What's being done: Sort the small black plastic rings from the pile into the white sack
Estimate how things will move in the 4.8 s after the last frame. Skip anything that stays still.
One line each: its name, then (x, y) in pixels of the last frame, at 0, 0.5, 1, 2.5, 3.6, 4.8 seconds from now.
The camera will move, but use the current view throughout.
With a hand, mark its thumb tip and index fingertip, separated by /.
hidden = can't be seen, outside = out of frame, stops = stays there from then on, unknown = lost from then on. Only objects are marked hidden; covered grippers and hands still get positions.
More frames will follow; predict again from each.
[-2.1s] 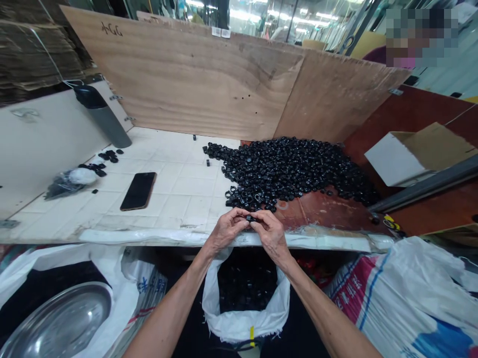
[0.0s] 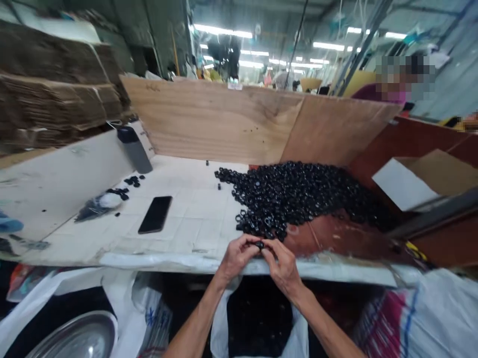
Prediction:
small black plastic ring: (259, 245) (261, 249) (264, 261) hidden hidden hidden
left hand: (259, 250)/(260, 244) (262, 252)/(263, 246) (264, 266)/(265, 260) (261, 247)/(264, 242) (264, 250)/(266, 243) (266, 253)/(267, 247)
right hand: (266, 251)/(261, 247) (268, 248)/(264, 253) (270, 263)/(267, 264) (275, 250)/(271, 242) (269, 248)/(267, 241) (268, 250)/(265, 251)

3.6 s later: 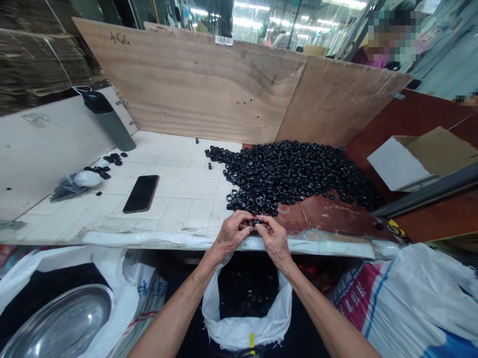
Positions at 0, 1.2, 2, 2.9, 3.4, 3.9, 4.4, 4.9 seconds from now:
small black plastic ring: (253, 222) (253, 224) (252, 224) (253, 248) hidden hidden hidden hidden
left hand: (253, 227)/(255, 219) (254, 229)/(256, 223) (253, 228)/(255, 222) (247, 254)/(257, 248) (242, 218)/(243, 217) (246, 221)/(249, 214) stops
right hand: (259, 225)/(256, 218) (257, 226)/(254, 227) (257, 227)/(255, 226) (254, 241)/(255, 254) (263, 218)/(261, 215) (257, 224)/(255, 219) (252, 222)/(250, 218) (251, 221)/(248, 216)

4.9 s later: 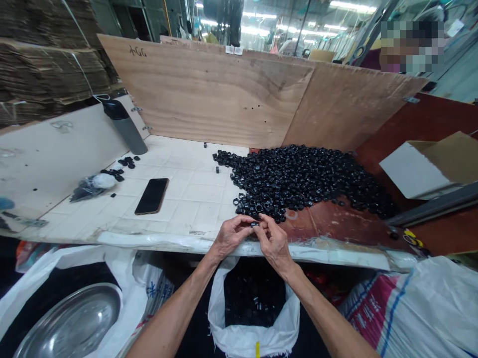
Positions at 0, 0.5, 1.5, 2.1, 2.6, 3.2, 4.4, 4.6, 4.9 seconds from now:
small black plastic ring: (255, 224) (255, 226) (255, 228) (255, 229) (260, 243) hidden hidden hidden hidden
left hand: (254, 228)/(255, 222) (254, 229)/(255, 223) (254, 230)/(256, 225) (255, 232)/(258, 227) (260, 249)/(261, 242) (249, 220)/(251, 217) (256, 234)/(258, 225) (257, 235)/(258, 224) (257, 236)/(257, 228)
right hand: (258, 227)/(256, 221) (259, 230)/(257, 231) (260, 231)/(258, 231) (260, 229)/(259, 235) (266, 245)/(261, 246) (280, 225)/(276, 219) (261, 232)/(260, 227) (262, 233)/(258, 225) (260, 232)/(259, 231)

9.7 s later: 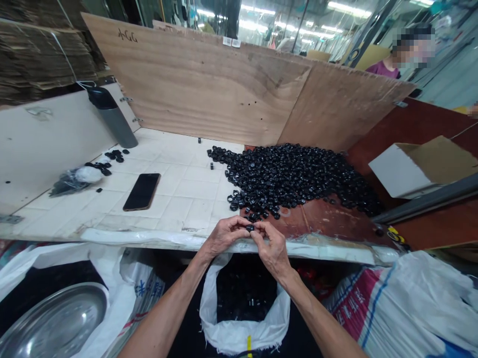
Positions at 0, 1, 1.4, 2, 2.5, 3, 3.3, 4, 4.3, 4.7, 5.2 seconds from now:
small black plastic ring: hidden (245, 222) (256, 234) (250, 222) (248, 222) (252, 225) (251, 228) (252, 228) (253, 227) (251, 228) hidden
left hand: (251, 232)/(252, 226) (246, 224)/(247, 220) (256, 236)/(262, 230) (253, 227)/(252, 221) (250, 227)/(249, 221) (252, 230)/(252, 222) (253, 231)/(253, 223) (254, 232)/(254, 225) (253, 231)/(254, 225) (253, 232)/(254, 225) (261, 242)/(257, 247)
right hand: (256, 231)/(253, 229) (265, 230)/(262, 223) (283, 224)/(283, 214) (263, 229)/(260, 222) (261, 228)/(261, 221) (256, 229)/(255, 225) (257, 229)/(255, 224) (259, 230)/(253, 227) (255, 234)/(253, 231) (257, 231)/(255, 230) (300, 232)/(301, 227)

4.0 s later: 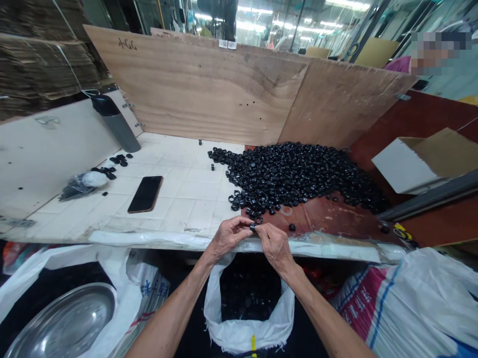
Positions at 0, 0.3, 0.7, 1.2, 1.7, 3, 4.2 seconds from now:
small black plastic ring: (292, 227) (292, 227) (292, 227) (310, 231) (280, 229) (256, 221) (254, 224)
left hand: (254, 232)/(255, 225) (254, 231)/(254, 224) (254, 231)/(255, 225) (262, 241)/(258, 246) (258, 226)/(260, 227) stops
right hand: (259, 229)/(253, 227) (256, 233)/(254, 231) (257, 231)/(256, 229) (301, 230)/(302, 225) (273, 230)/(270, 226) (263, 226)/(260, 224) (263, 224)/(263, 216)

